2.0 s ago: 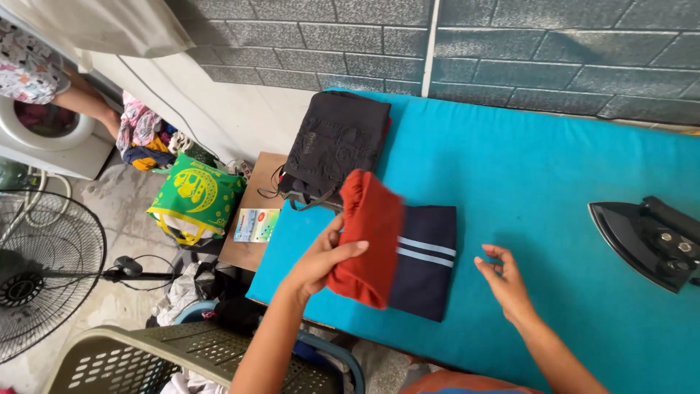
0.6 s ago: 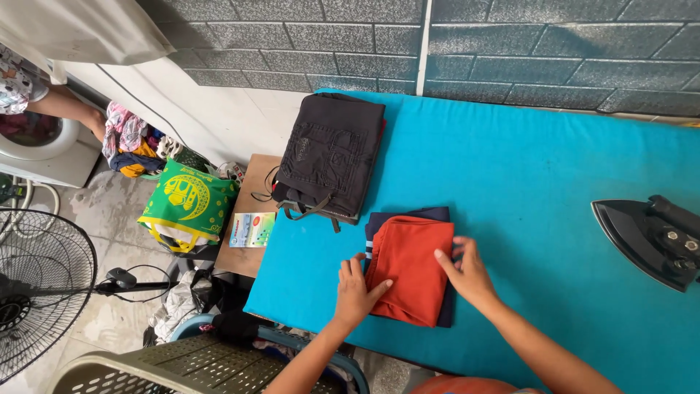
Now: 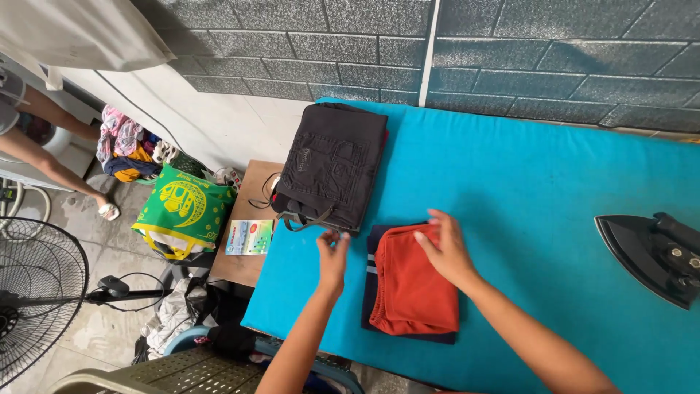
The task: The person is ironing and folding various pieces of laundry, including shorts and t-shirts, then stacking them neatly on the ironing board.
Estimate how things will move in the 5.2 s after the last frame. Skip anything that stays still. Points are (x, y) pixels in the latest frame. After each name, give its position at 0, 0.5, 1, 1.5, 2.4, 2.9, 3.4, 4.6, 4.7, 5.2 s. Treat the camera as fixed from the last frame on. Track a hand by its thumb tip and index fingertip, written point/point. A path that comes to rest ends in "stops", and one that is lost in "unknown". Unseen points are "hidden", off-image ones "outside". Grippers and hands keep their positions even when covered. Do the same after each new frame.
black cargo shorts: (332, 164) (334, 158) (335, 149) (314, 134) (336, 172) (334, 177) (334, 177) (354, 192) (337, 192) (325, 163)
red printed T-shirt stack: hidden (384, 145) (370, 177) (346, 168) (459, 167) stops
left hand: (348, 237)/(334, 236) (329, 198)/(319, 213) (307, 165)/(318, 175) (292, 150)/(291, 149) (329, 198)/(289, 204) (327, 232)/(302, 237) (394, 273)/(373, 256) (271, 224)/(296, 193) (255, 231)/(281, 197) (327, 209)/(306, 208)
right hand: (416, 236)/(430, 214) (368, 196)/(371, 196) (357, 189)/(360, 196) (343, 165)/(362, 153) (479, 178)/(501, 162) (464, 249)/(477, 242) (420, 267)/(438, 252) (435, 193)/(416, 177) (398, 191)/(395, 159) (357, 127)/(351, 114)

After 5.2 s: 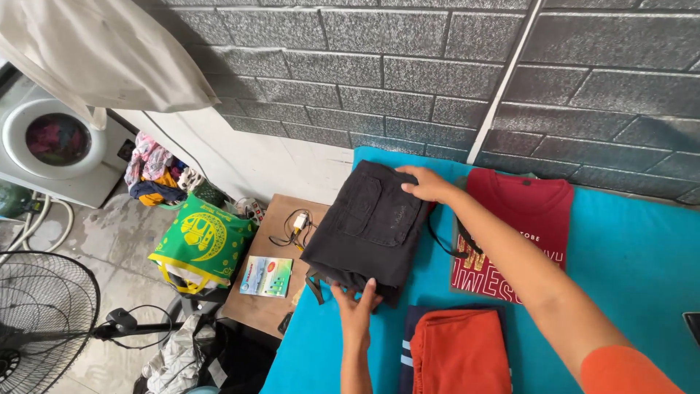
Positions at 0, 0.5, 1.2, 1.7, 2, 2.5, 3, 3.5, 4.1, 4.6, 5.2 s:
orange-red shorts: (459, 356) (459, 356) (459, 356) (459, 356) (459, 356) (437, 327) (371, 226) (375, 224) (386, 181) stops
navy striped shorts: (407, 350) (407, 350) (407, 350) (407, 350) (407, 350) (381, 297) (361, 284) (386, 284) (396, 236) (389, 234) (389, 234)
black cargo shorts: (370, 224) (369, 228) (371, 233) (381, 228) (381, 228) (381, 228) (381, 228) (399, 296) (407, 247) (370, 243) (370, 243)
red printed T-shirt stack: (520, 228) (520, 228) (520, 228) (520, 228) (520, 228) (520, 228) (520, 228) (519, 236) (518, 234) (508, 234) (507, 235)
left hand: (372, 280)/(345, 273) (387, 286)/(349, 277) (404, 302)/(426, 276) (372, 262)/(338, 239) (402, 329)/(389, 334) (423, 324)/(406, 293) (356, 224)/(324, 215) (357, 248)/(354, 263) (386, 210)/(353, 244) (476, 210)/(463, 211) (475, 224)/(453, 221)
right hand: (403, 184)/(397, 169) (413, 167)/(410, 159) (409, 204)/(411, 192) (378, 248)/(383, 206) (501, 341)/(516, 325) (469, 321)/(463, 294) (392, 222)/(411, 214) (533, 247)/(568, 248) (549, 251)/(574, 248) (561, 195)/(565, 197) (546, 214)/(571, 213)

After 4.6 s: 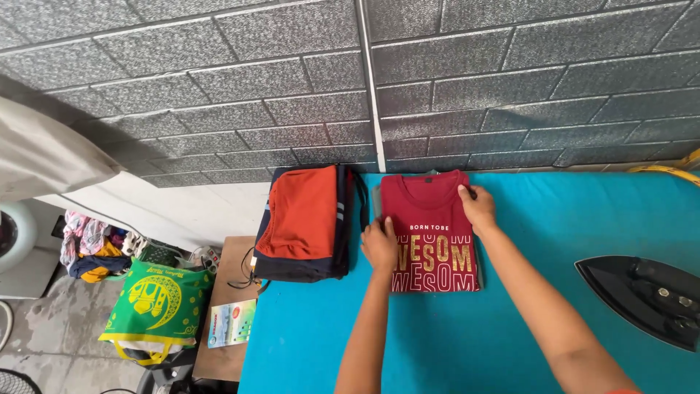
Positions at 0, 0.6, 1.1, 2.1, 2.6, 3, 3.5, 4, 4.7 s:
red printed T-shirt stack: (429, 232) (426, 235) (372, 345) (292, 350) (286, 350) stops
left hand: (389, 219)/(381, 222) (392, 232)/(374, 234) (330, 347)/(324, 319) (275, 391)/(270, 354) outside outside outside outside outside
right hand: (459, 188)/(466, 188) (447, 209)/(470, 202) (389, 319)/(409, 295) outside/(323, 389) unknown

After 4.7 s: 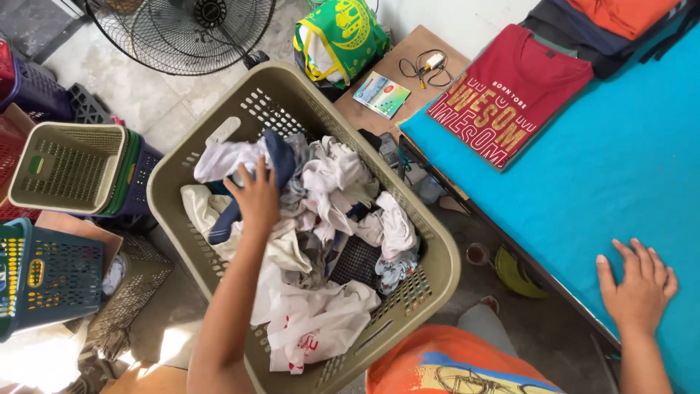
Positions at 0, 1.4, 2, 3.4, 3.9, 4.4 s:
dark blue garment: (262, 175) (235, 189) stops
checkered shorts: (355, 260) (355, 260) (311, 222) (274, 171) stops
cream garment: (235, 230) (235, 230) (235, 230) (284, 231) (295, 230) (304, 237)
left hand: (274, 200)/(273, 165) (362, 274)/(346, 242) (346, 255)/(336, 229) (244, 275)/(242, 257) (263, 260)/(258, 243) (283, 258)/(275, 242)
right hand: (602, 262)/(618, 246) (610, 265)/(624, 249) (616, 268)/(628, 254) (436, 221)/(433, 209) (583, 218)/(585, 217) (585, 222)/(585, 219)

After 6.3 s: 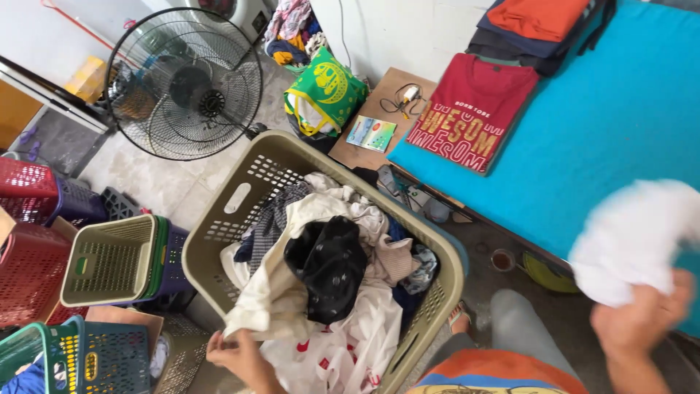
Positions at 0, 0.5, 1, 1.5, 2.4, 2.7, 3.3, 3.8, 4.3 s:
black anchor-print shorts: (326, 266) (309, 268) (268, 318) (295, 331) outside outside outside hidden outside
cream garment: (273, 285) (310, 225) (310, 225) (310, 225) (310, 225) hidden hidden hidden hidden
small white cloth: (634, 241) (414, 284) hidden hidden hidden hidden hidden hidden hidden
left hand: (240, 333)/(224, 332) (294, 282)/(281, 274) (177, 368)/(160, 370) outside outside outside outside outside (604, 197)/(596, 184)
right hand: (633, 281)/(646, 268) (419, 237)/(407, 238) (396, 252)/(390, 229) (347, 303)/(335, 267) outside outside outside unknown

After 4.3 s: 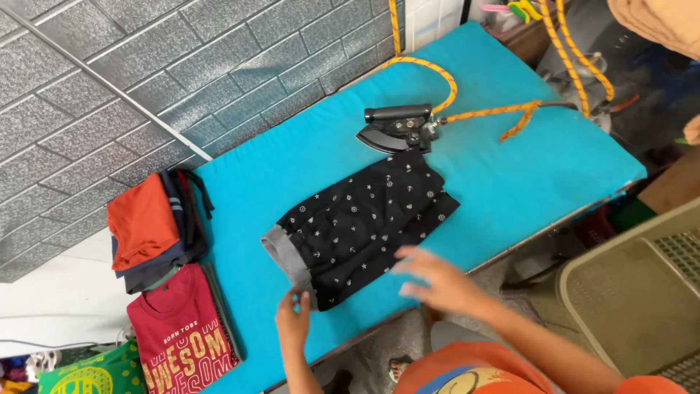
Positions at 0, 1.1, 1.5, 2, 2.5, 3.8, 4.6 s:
black anchor-print shorts: (361, 230) (364, 231) (368, 236) (353, 191) (360, 227) (360, 233) (372, 246)
black iron: (398, 129) (398, 129) (398, 129) (398, 129) (398, 129) (398, 129) (407, 162)
left hand: (301, 294)/(293, 286) (293, 293)/(300, 313) (296, 280)/(279, 289) (262, 286)/(253, 277) (296, 297)/(285, 300) (302, 300)/(307, 319) (306, 273)/(309, 285)
right hand: (405, 285)/(395, 271) (432, 182)/(447, 189) (421, 182)/(437, 176) (431, 150)/(420, 142) (435, 196)/(441, 192) (431, 188)/(441, 191) (372, 173)/(396, 157)

